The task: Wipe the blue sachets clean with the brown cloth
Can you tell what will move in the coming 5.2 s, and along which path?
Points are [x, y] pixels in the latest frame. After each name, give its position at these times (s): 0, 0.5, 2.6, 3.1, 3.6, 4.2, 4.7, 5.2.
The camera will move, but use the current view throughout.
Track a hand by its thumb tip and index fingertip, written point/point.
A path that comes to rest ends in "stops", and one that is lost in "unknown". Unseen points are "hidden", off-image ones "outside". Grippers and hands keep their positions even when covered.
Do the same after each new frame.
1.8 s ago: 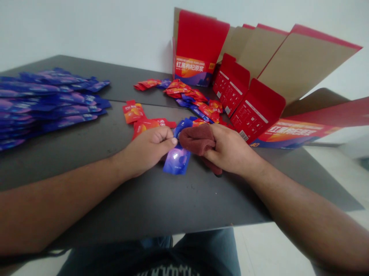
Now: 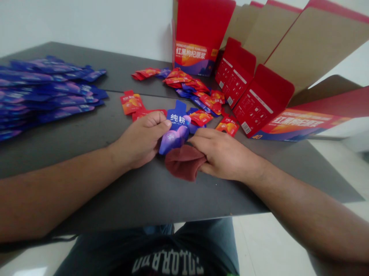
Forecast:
blue sachet: [176, 129] [176, 129] hidden hidden [180, 138] [183, 142] [182, 144] [180, 142]
brown cloth: [185, 162] [188, 151] [190, 142] [189, 147] [194, 139] [224, 113] [205, 123] [195, 135]
right hand: [194, 157]/[191, 153] [197, 152]/[194, 147] [197, 148]/[195, 140] [198, 149]/[193, 140] [201, 143]/[195, 133] [216, 107]/[215, 102] [207, 132]/[205, 122] [199, 141]/[198, 131]

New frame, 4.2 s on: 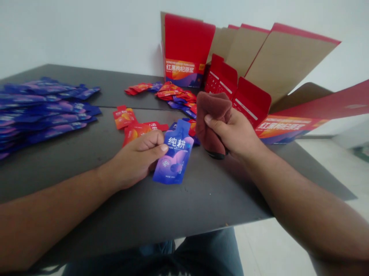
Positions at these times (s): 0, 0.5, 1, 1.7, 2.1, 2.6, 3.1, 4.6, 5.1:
blue sachet: [175, 153] [174, 155] [172, 154] [171, 144] [171, 145] [171, 147] [171, 148] [171, 153] [174, 150]
brown cloth: [212, 123] [195, 133] [186, 145] [175, 174] [176, 173] [180, 162] [181, 161] [205, 143] [203, 144]
left hand: [170, 146]/[158, 152] [170, 147]/[161, 153] [174, 148]/[164, 150] [169, 142]/[159, 148] [170, 143]/[159, 148] [168, 143]/[160, 150] [168, 144]/[161, 151] [170, 131]/[180, 144] [176, 154]/[173, 157]
right hand: [203, 118]/[203, 113] [198, 142]/[195, 132] [191, 150]/[189, 141] [185, 167]/[182, 162] [186, 165]/[181, 159] [190, 159]/[184, 152] [190, 163]/[185, 158] [194, 143]/[191, 139] [192, 143]/[189, 136]

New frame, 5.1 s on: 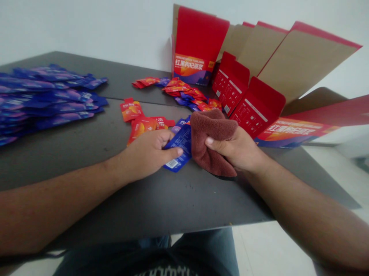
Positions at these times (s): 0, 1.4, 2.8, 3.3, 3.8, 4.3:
brown cloth: [212, 142] [211, 144] [196, 139] [180, 166] [180, 172] [190, 148]
left hand: [183, 151]/[178, 153] [180, 149]/[172, 152] [183, 146]/[175, 146] [177, 140]/[171, 142] stops
right hand: [203, 140]/[197, 133] [200, 141]/[196, 135] [201, 149]/[199, 147] [193, 161]/[186, 157] [191, 163]/[184, 159] [196, 154]/[194, 151]

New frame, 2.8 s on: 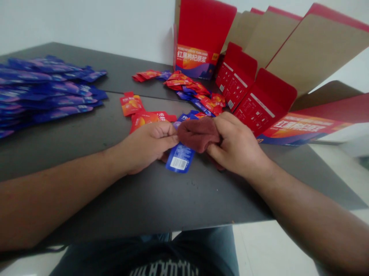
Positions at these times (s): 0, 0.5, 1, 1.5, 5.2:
blue sachet: [184, 146] [183, 136] [181, 135] [182, 138] [181, 143]
brown cloth: [198, 135] [182, 163] [181, 169] [192, 144] [192, 145]
left hand: [185, 143]/[177, 142] [179, 136]/[172, 138] [178, 135]/[171, 136] [178, 136]/[171, 137] [175, 141]/[171, 143]
right hand: [203, 146]/[202, 144] [195, 158]/[188, 154] [193, 160]/[186, 156] [199, 151]/[196, 148] [203, 149]/[201, 146]

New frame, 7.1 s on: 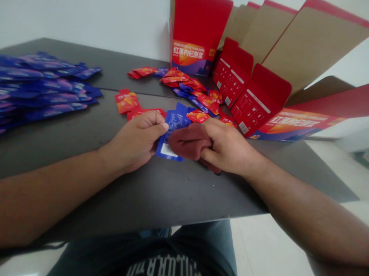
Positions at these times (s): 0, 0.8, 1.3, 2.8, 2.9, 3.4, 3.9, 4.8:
blue sachet: [174, 133] [177, 131] [179, 132] [177, 145] [177, 145] [177, 143] [178, 134] [176, 143]
brown cloth: [190, 142] [184, 150] [174, 174] [199, 128] [195, 135] [195, 135] [179, 165] [194, 134]
left hand: [174, 128]/[164, 129] [171, 130]/[165, 135] [174, 132]/[167, 138] [173, 137]/[167, 142] [172, 136]/[166, 140] stops
right hand: [199, 149]/[199, 145] [192, 153]/[189, 149] [183, 167]/[176, 160] [201, 137]/[193, 124] [201, 141]/[193, 130] [202, 143]/[198, 138] [191, 160]/[187, 158] [200, 143]/[197, 136]

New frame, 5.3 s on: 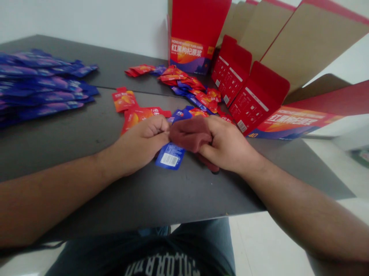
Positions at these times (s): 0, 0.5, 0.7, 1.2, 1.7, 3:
brown cloth: [191, 136] [187, 141] [183, 148] [200, 123] [197, 127] [196, 127]
right hand: [197, 143]/[191, 135] [196, 147]/[196, 143] [192, 152]/[190, 148] [199, 134]/[196, 125] [199, 137]/[193, 127] [201, 137]/[194, 128]

